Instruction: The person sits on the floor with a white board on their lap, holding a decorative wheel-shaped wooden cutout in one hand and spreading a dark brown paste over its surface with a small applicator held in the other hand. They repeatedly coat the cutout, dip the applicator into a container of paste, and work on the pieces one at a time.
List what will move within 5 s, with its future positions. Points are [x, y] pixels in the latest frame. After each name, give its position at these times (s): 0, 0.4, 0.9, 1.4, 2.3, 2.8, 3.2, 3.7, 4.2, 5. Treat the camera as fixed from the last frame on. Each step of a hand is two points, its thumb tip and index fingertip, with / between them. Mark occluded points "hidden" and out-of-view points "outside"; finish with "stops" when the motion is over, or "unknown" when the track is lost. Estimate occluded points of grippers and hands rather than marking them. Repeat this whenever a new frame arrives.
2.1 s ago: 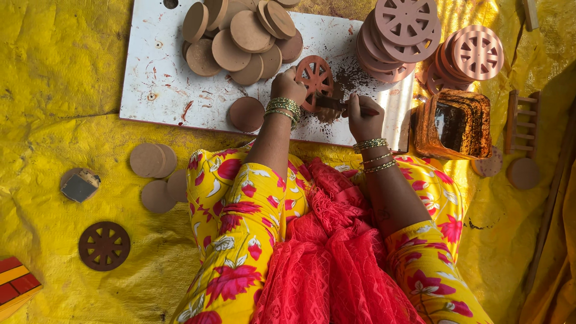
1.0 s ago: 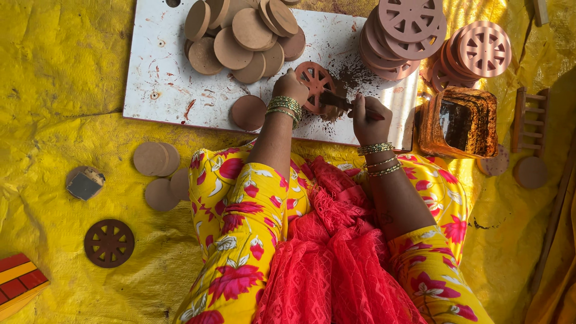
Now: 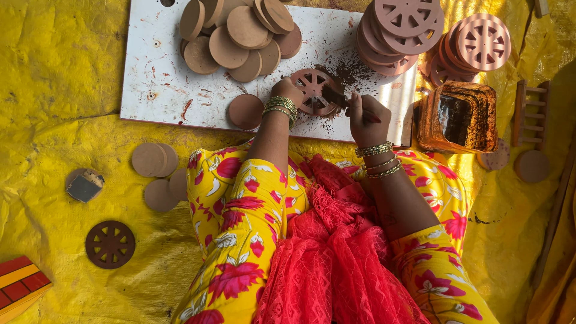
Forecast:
reddish-brown spoked wooden wheel: [315, 91] [315, 91] [317, 70] [323, 8] [316, 84] [302, 98] [305, 100] [315, 99] stops
paintbrush with red handle: [350, 105] [346, 105] [373, 84] [448, 101] [352, 113] [348, 129] [349, 118] [349, 123] stops
left hand: [297, 87]/[292, 80] [297, 89]/[291, 81] [299, 68]/[293, 60] [310, 32]/[299, 7] [304, 96]/[305, 90] [299, 96]/[287, 99] [300, 106]/[289, 99] [301, 103]/[295, 75] [304, 104]/[301, 72] [300, 103]/[296, 72]
right hand: [354, 94]/[349, 106] [349, 95]/[349, 109] [389, 79]/[378, 84] [470, 104]/[457, 100] [361, 109]/[355, 111] [349, 130]/[348, 126] [355, 118]/[348, 116] [353, 125]/[349, 123] stops

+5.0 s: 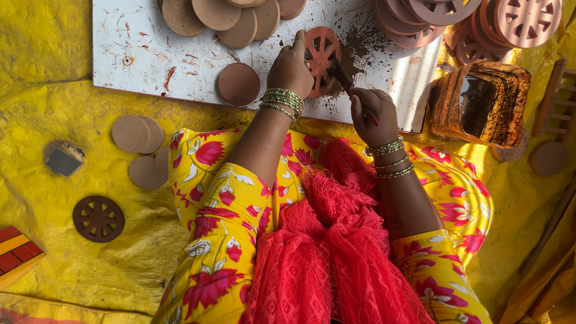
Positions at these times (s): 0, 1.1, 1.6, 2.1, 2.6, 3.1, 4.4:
reddish-brown spoked wooden wheel: [321, 61] [311, 60] [314, 66] [304, 66] [307, 56] [317, 59] [316, 58]
paintbrush with red handle: [352, 92] [345, 96] [345, 100] [333, 104] [359, 83] [365, 90] [350, 89]
left hand: [303, 66]/[300, 29] [292, 67]/[284, 48] [293, 75]/[290, 56] [302, 65]/[293, 51] [294, 63]/[288, 43] [299, 69]/[303, 47] [301, 70]/[297, 48]
right hand: [355, 97]/[354, 92] [343, 106]/[344, 98] [344, 113]/[343, 105] [332, 120]/[330, 108] [355, 93]/[358, 85] [362, 100]/[363, 94] [349, 100]/[351, 89]

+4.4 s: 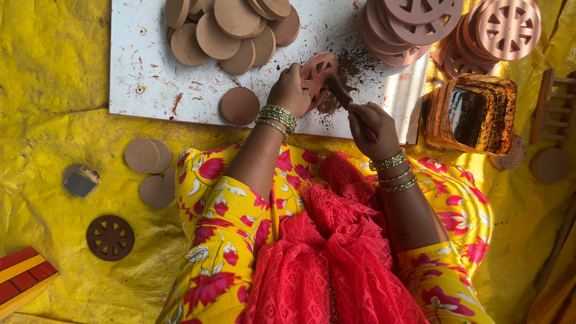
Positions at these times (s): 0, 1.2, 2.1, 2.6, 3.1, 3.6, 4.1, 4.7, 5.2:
reddish-brown spoked wooden wheel: [317, 79] [322, 80] [320, 82] [316, 78] [311, 82] [306, 93] [316, 76] [320, 68] [320, 69]
paintbrush with red handle: [350, 106] [361, 101] [360, 105] [351, 112] [355, 104] [352, 113] [351, 108] [338, 117] [346, 120]
left hand: [303, 90]/[298, 71] [302, 91]/[306, 69] [299, 90]/[303, 68] [296, 87]/[295, 65] [298, 78]/[291, 64] [295, 70]/[287, 62] [306, 83]/[301, 48] [305, 80]/[302, 53] [304, 79]/[301, 52]
right hand: [350, 117]/[350, 106] [363, 104]/[361, 99] [363, 105]/[358, 102] [349, 117]/[351, 108] [353, 115]/[353, 104] [349, 122]/[351, 113] [348, 112]/[351, 106] [336, 125]/[336, 116] [343, 126]/[344, 118]

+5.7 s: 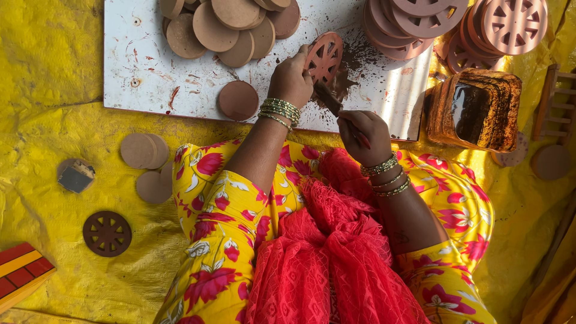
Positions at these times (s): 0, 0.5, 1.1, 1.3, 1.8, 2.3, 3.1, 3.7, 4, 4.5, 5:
reddish-brown spoked wooden wheel: [323, 61] [320, 63] [299, 63] [293, 62] [299, 61] [328, 60] [338, 59] [336, 61] [329, 60] [324, 58] [324, 62]
paintbrush with red handle: [342, 114] [339, 111] [320, 112] [320, 110] [340, 104] [359, 101] [356, 103] [361, 105] [350, 107] [355, 105] [362, 103]
left hand: [306, 72]/[305, 44] [298, 74]/[295, 58] [282, 75]/[275, 62] [279, 75]/[271, 62] [285, 65]/[279, 46] [306, 71]/[310, 34] [320, 64]/[319, 41] [312, 65]/[311, 43] [308, 66]/[305, 47] [303, 67]/[298, 52] [305, 68]/[299, 51]
right hand: [340, 122]/[340, 114] [337, 120]/[337, 111] [318, 119]/[319, 109] [319, 121]/[318, 112] [337, 113]/[339, 104] [358, 108]/[359, 102] [354, 111]/[354, 103] [362, 108]/[362, 102] [351, 113]/[353, 108] [355, 108]/[354, 104] [359, 106]/[359, 102]

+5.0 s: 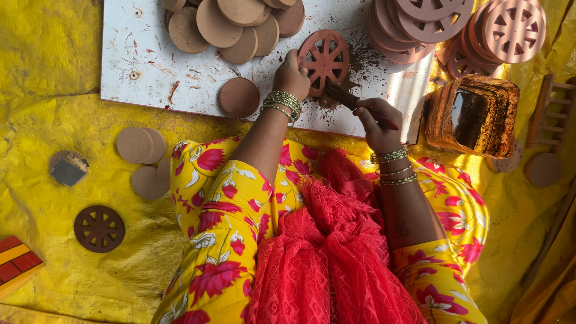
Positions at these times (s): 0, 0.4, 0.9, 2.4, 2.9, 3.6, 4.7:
reddish-brown spoked wooden wheel: [323, 63] [320, 65] [320, 77] [323, 82] [320, 73] [326, 59] [316, 63]
paintbrush with red handle: [360, 105] [353, 107] [356, 109] [348, 114] [352, 100] [347, 96] [344, 104]
left hand: [304, 68]/[298, 51] [301, 63]/[295, 40] [300, 64]/[297, 49] [300, 71]/[299, 59] [303, 58]/[299, 61] [316, 59]/[305, 52] [305, 71]/[297, 59]
right hand: [357, 108]/[357, 104] [351, 117]/[350, 108] [354, 113]/[356, 108] [346, 118]/[346, 114] [350, 105]/[352, 100] [344, 104]/[346, 97] [343, 111]/[344, 105]

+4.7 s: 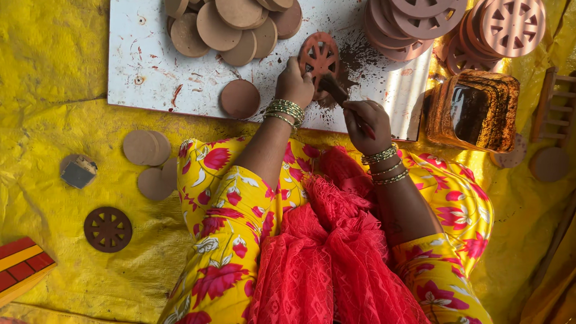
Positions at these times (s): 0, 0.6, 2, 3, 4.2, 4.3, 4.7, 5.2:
reddish-brown spoked wooden wheel: [319, 65] [323, 61] [320, 64] [329, 59] [333, 60] [333, 59] [330, 56] [335, 59]
paintbrush with red handle: [347, 104] [352, 105] [342, 109] [354, 105] [355, 107] [362, 102] [355, 107] [353, 108]
left hand: [308, 73]/[300, 61] [313, 73]/[302, 57] [307, 71]/[294, 55] [313, 72]/[308, 63] [319, 77]/[316, 68] stops
right hand: [345, 111]/[346, 106] [349, 113]/[350, 107] [340, 115]/[340, 110] [351, 112]/[352, 105] [360, 109]/[357, 104] [367, 103]/[362, 100] [357, 116]/[353, 107] [352, 117]/[348, 107]

